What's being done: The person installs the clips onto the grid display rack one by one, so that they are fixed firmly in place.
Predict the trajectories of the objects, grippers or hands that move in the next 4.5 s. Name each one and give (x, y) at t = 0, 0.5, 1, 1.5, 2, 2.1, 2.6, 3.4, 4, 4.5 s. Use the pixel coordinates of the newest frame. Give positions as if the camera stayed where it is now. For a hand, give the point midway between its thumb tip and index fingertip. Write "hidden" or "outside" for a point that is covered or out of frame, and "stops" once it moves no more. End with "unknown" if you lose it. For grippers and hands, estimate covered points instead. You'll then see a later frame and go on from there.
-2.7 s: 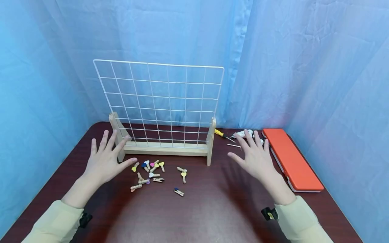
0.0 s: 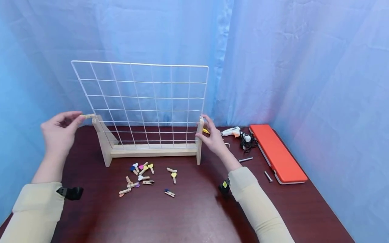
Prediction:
orange heart wooden clip: (125, 192) (125, 192) (125, 192) (125, 192) (125, 191) (126, 191) (126, 188) (100, 135) (79, 103) (86, 102)
left hand: (88, 114) (85, 107) (90, 109) (105, 129) (133, 182) (133, 185) (131, 187) (101, 133) (79, 100) (88, 100)

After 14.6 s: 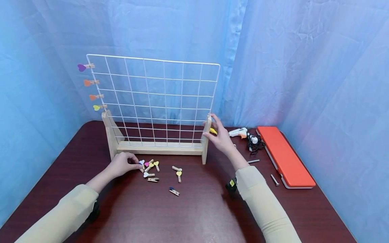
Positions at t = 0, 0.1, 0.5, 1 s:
navy heart wooden clip: (140, 167) (139, 167) (136, 156) (122, 118)
left hand: (144, 164) (143, 163) (143, 151) (129, 112)

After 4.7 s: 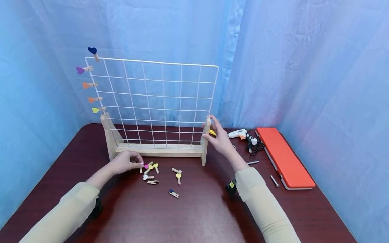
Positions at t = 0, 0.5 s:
white heart wooden clip: (141, 168) (136, 127)
left hand: (146, 163) (140, 121)

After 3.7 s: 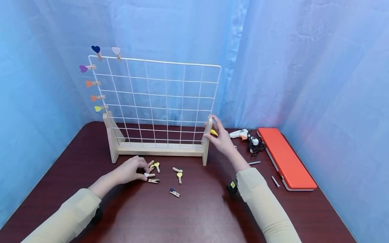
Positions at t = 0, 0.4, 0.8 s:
white heart wooden clip: (150, 175) (147, 152) (139, 109)
left hand: (152, 175) (151, 152) (145, 108)

